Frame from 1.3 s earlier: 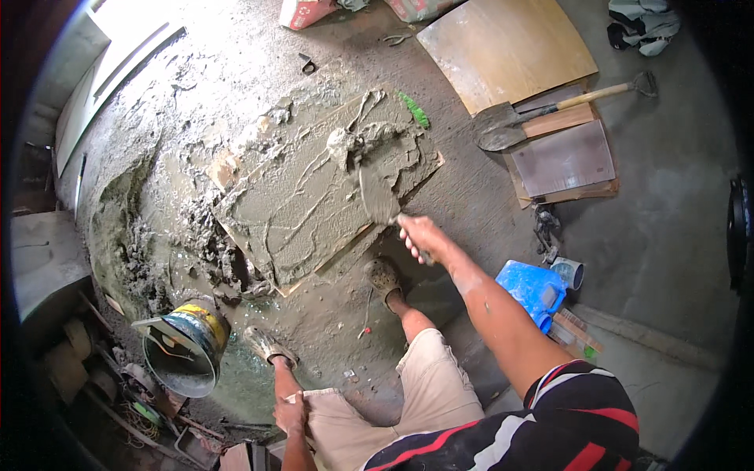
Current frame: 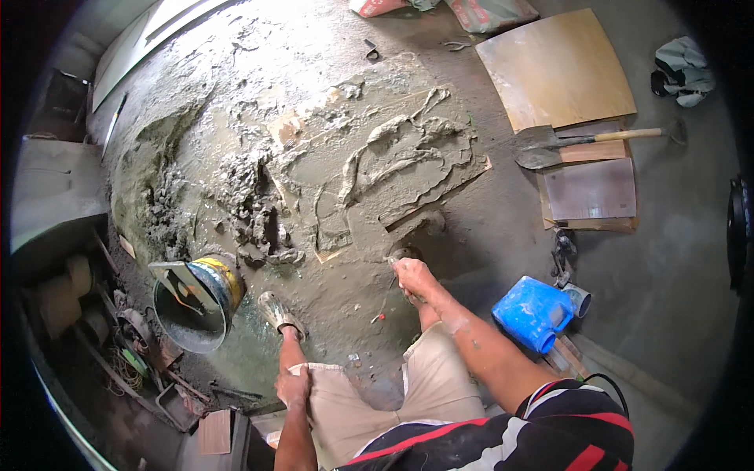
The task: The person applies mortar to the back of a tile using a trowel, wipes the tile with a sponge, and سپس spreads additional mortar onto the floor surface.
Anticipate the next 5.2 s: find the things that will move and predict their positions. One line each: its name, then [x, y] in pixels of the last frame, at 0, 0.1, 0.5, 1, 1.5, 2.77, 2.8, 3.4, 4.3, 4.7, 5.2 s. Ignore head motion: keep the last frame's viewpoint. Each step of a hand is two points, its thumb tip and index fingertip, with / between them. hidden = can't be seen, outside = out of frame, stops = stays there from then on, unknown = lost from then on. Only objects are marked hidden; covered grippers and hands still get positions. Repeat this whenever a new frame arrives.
pointed mortar trowel: [373, 241] [367, 245] [375, 244] [422, 165] [481, 135] [339, 219] [354, 212] [398, 216] [447, 206] [405, 234] [395, 201]
right hand: [393, 262]/[399, 276] [387, 267]/[394, 276] [401, 261]/[414, 257] [446, 180]/[459, 181] [494, 152]/[505, 154] [363, 239]/[366, 243] [364, 242]/[369, 244] [423, 232]/[438, 229] [463, 223]/[462, 240] [421, 253]/[421, 270] [406, 230]/[409, 248]

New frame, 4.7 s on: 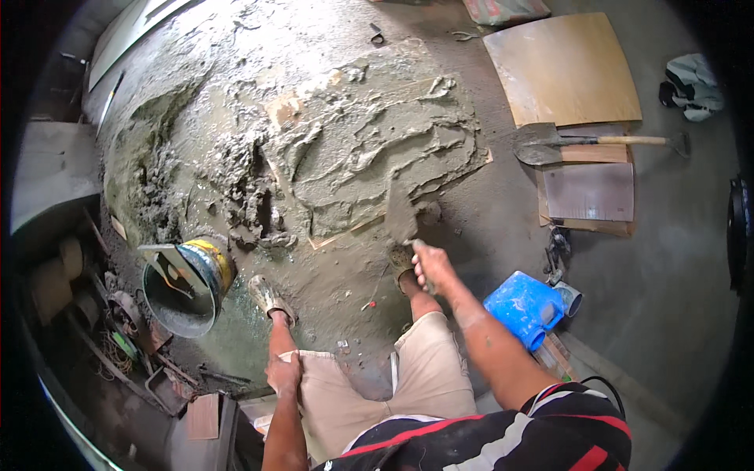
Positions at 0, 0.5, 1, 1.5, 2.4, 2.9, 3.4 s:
pointed mortar trowel: [403, 223] [394, 189] [375, 225] [447, 167] [418, 169] [370, 171] [310, 309]
left hand: [297, 355]/[274, 356] [295, 359]/[275, 361] [299, 353]/[278, 355] [298, 354]/[276, 356] [300, 357]/[279, 359] [293, 353]/[276, 358] [169, 284]/[190, 280]
right hand: [418, 243]/[417, 260] [404, 218]/[406, 237] [407, 245]/[418, 245] [468, 191]/[479, 189] [429, 183]/[431, 202] [388, 191]/[403, 194] [306, 299]/[312, 313]

